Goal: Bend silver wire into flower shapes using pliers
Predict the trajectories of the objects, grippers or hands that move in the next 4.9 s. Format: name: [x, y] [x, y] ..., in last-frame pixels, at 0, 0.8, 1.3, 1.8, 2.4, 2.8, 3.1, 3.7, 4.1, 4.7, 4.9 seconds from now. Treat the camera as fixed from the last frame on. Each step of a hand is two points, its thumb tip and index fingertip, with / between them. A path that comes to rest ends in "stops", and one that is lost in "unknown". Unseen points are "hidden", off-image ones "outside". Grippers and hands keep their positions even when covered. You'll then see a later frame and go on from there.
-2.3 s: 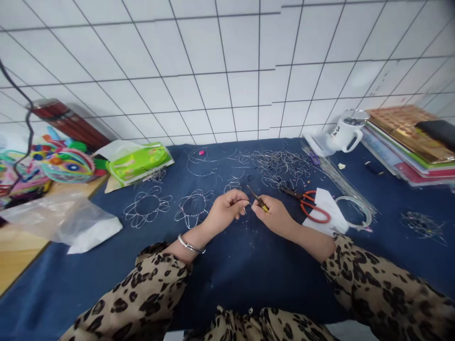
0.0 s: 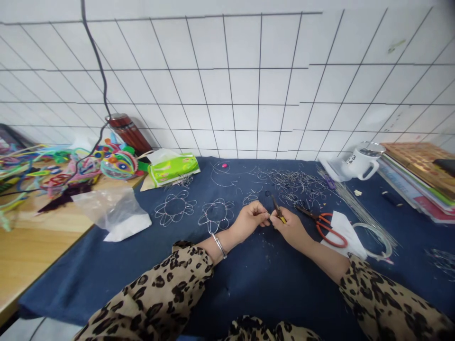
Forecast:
yellow-handled needle-nose pliers: [279, 212] [283, 208] [284, 209] [286, 207] [283, 211] [286, 212] [281, 216] [282, 216] [279, 217] [285, 213] [284, 213]
right hand: [273, 217]/[273, 220] [277, 214]/[275, 212] [278, 215]/[275, 213] [279, 214]/[277, 211] [276, 216]/[275, 219] [277, 215]/[277, 219] [273, 219]/[275, 223] [273, 219]/[274, 222] [271, 218]/[273, 223] [274, 216]/[273, 215] [274, 217]/[273, 215]

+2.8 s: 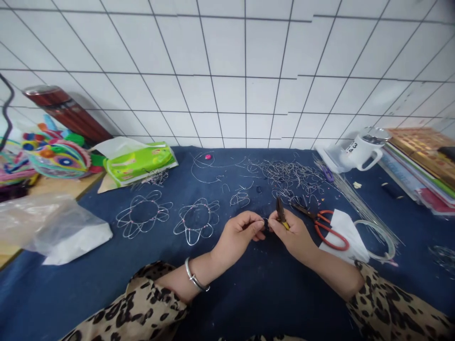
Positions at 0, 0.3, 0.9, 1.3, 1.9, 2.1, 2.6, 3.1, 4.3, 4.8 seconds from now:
yellow-handled needle-nose pliers: [282, 217] [276, 222] [277, 222] [274, 222] [281, 218] stops
small bent silver wire piece: [266, 222] [263, 223] [265, 221] [262, 218] [263, 221] [261, 220] [223, 178] [229, 192] hidden hidden
left hand: [264, 222]/[264, 225] [260, 220]/[260, 226] [263, 218]/[262, 223] [262, 215]/[258, 221] [260, 219]/[258, 223] [260, 219]/[257, 224] [221, 178]/[219, 182] [226, 192]/[226, 195] [242, 199]/[241, 202] [242, 197]/[242, 200]

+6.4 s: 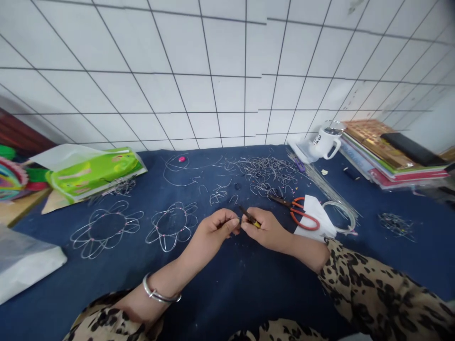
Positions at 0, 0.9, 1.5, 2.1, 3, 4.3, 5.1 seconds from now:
yellow-handled needle-nose pliers: [251, 219] [251, 222] [250, 225] [249, 224] [240, 237] [244, 235] [243, 234]
small bent silver wire piece: [240, 223] [237, 219] [238, 221] [233, 220] [221, 208] [227, 211] [226, 210]
left hand: [238, 219]/[239, 225] [233, 220]/[235, 225] [233, 223]/[238, 227] [229, 218]/[232, 225] [216, 209]/[221, 206] [219, 215]/[225, 211] [217, 214]/[224, 209]
right hand: [245, 225]/[247, 227] [243, 227]/[247, 231] [242, 229]/[247, 233] [240, 231]/[244, 234] [240, 231]/[235, 254] [245, 226]/[240, 249] [244, 227]/[240, 249]

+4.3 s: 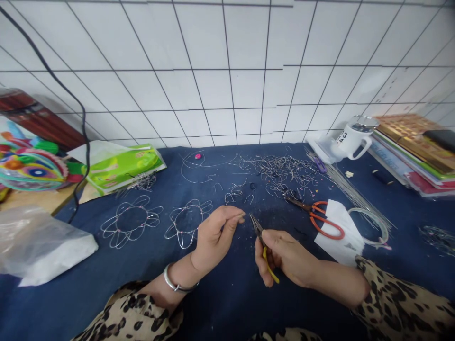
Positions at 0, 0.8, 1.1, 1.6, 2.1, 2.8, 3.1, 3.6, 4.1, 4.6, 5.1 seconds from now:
left hand: [237, 218]/[243, 214] [235, 217]/[243, 213] [235, 218]/[243, 213] [235, 218]/[243, 214] [235, 218]/[243, 213] [239, 219]/[245, 214] [235, 217]/[240, 216] [231, 214]/[237, 213] [236, 222]/[243, 219] [236, 222]/[244, 219] [236, 225]/[240, 224]
right hand: [264, 232]/[259, 257] [264, 233]/[258, 257] [263, 233]/[259, 257] [263, 233]/[259, 257] [263, 233]/[260, 256] [263, 233]/[261, 255] [260, 234]/[263, 254] [257, 240]/[261, 258] [261, 234]/[260, 255] [261, 235]/[262, 255] [259, 238]/[265, 254]

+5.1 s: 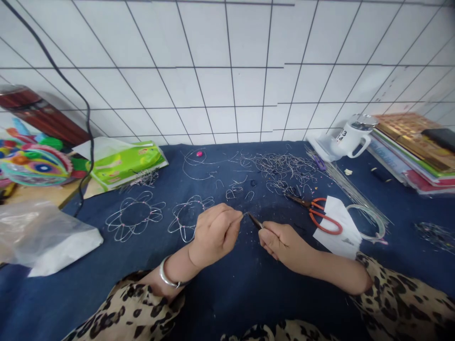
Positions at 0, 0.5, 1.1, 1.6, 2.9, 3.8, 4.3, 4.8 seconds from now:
yellow-handled needle-nose pliers: [261, 226] [263, 227] [264, 228] [261, 235] [265, 215] [266, 220] [265, 226] [262, 228]
small bent silver wire piece: [245, 213] [242, 216] [244, 221] [223, 196] [245, 211] [245, 215] [245, 220] [245, 224]
left hand: [237, 218]/[241, 217] [235, 218]/[240, 218] [234, 220]/[244, 222] [218, 193]/[215, 200] [242, 211]/[240, 218] [241, 215]/[245, 217] [243, 217]/[245, 222] [243, 219]/[241, 223]
right hand: [259, 231]/[266, 247] [261, 234]/[267, 237] [265, 236]/[274, 236] [262, 241]/[271, 247] [264, 224]/[272, 221] [265, 226]/[272, 226] [261, 232]/[273, 232] [260, 237]/[270, 240]

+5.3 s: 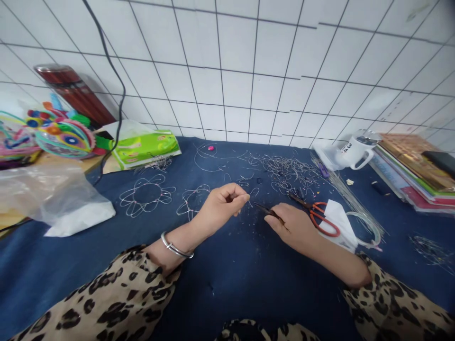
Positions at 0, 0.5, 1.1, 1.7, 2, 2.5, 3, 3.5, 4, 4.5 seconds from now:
right hand: [268, 217]/[273, 222] [269, 219]/[276, 208] [269, 216]/[276, 211] [268, 216]/[264, 236] stops

